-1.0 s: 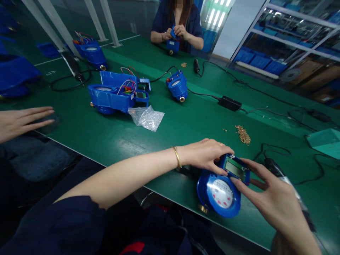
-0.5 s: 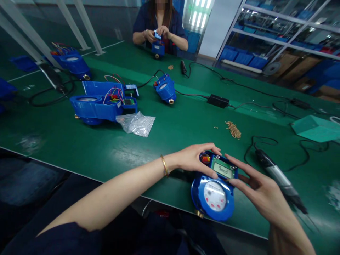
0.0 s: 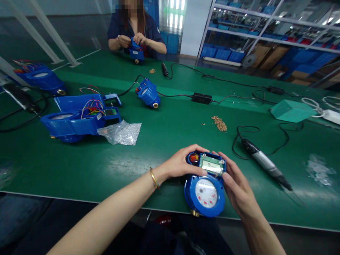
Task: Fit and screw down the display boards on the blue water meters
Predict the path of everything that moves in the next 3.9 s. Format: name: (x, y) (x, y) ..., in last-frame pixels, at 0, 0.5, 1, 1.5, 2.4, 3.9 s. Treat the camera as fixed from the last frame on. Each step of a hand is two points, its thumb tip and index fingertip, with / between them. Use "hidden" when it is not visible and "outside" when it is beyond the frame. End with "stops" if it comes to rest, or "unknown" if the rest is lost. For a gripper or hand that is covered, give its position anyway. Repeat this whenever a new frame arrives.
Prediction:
blue water meter with white dial: (205, 189) (206, 189) (203, 187) (203, 182) (201, 183) (201, 186)
left hand: (210, 178)/(209, 155) (209, 175)/(212, 152) (205, 177)/(207, 153) (205, 178)/(206, 155) (202, 178)/(207, 157) (203, 177)/(201, 149)
right hand: (222, 172)/(218, 154) (226, 172)/(224, 154) (224, 170)/(218, 152) (203, 123)/(204, 124) (211, 126)/(211, 130) (195, 153)/(203, 155)

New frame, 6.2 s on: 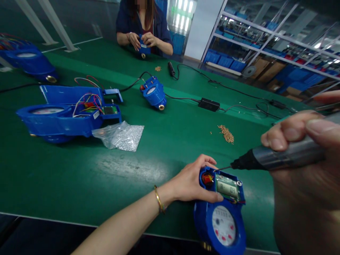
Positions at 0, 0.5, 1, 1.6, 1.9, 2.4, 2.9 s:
blue water meter with white dial: (221, 218) (222, 218) (219, 212) (218, 207) (218, 212) stops
silver and black electric screwdriver: hidden hidden hidden (253, 107) (273, 111) (273, 128) (278, 130)
left hand: (225, 205)/(217, 166) (226, 205)/(218, 166) (225, 207)/(218, 172) (216, 180)/(216, 173) (199, 153)/(198, 152) (197, 152)/(194, 150) (188, 147)/(190, 146)

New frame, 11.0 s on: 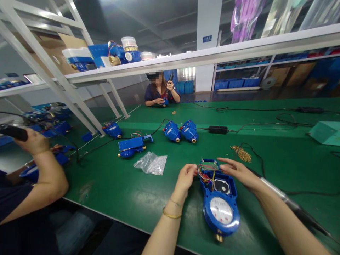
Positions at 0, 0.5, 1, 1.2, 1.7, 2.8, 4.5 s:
LCD display board in blue frame: (209, 166) (212, 161) (218, 163) (218, 163) stops
left hand: (198, 164)/(197, 168) (208, 160)/(204, 159) (207, 163)/(204, 162) (208, 164)/(205, 171) (212, 170)/(210, 175) (213, 170)/(209, 174) (210, 171)/(210, 175)
right hand: (220, 165)/(216, 160) (219, 168)/(216, 153) (224, 170)/(222, 156) (225, 169)/(223, 156) (226, 170)/(226, 156) (224, 171)/(227, 156) unknown

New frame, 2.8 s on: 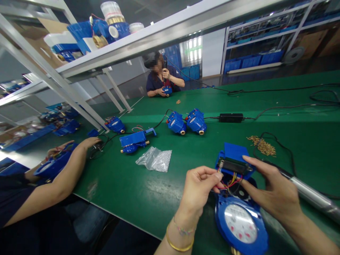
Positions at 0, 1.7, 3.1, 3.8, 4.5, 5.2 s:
LCD display board in blue frame: (234, 165) (233, 166) (233, 170) (226, 168) (228, 171) (229, 171)
left hand: (228, 173)/(222, 177) (223, 173)/(222, 177) (230, 186)/(226, 159) (226, 183)/(220, 158) (223, 180)/(222, 159) (224, 182)/(222, 160)

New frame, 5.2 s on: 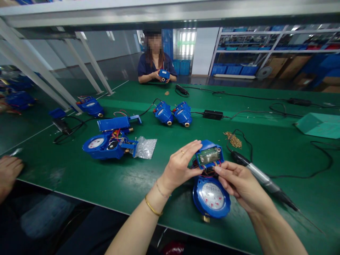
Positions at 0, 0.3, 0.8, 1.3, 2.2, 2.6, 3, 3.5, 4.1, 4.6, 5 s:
LCD display board in blue frame: (209, 157) (208, 157) (207, 158) (207, 160) (205, 162) (203, 162) (204, 162) (202, 161) (202, 163) (203, 161) (201, 158)
left hand: (203, 166)/(204, 146) (204, 169)/(202, 146) (206, 171)/(200, 148) (206, 175)/(200, 152) (211, 178)/(204, 156) (215, 175)/(201, 158) (214, 173)/(205, 151) (211, 173)/(205, 149) (213, 176)/(206, 151) (214, 173)/(203, 153) (211, 168)/(201, 151)
right hand: (214, 167)/(220, 176) (212, 168)/(221, 178) (210, 170)/(218, 181) (212, 171)/(210, 175) (209, 170)/(212, 154) (208, 169)/(211, 153) (209, 172)/(210, 177) (219, 165)/(223, 175) (220, 164)/(224, 170) (217, 166)/(220, 170) (212, 163)/(215, 164)

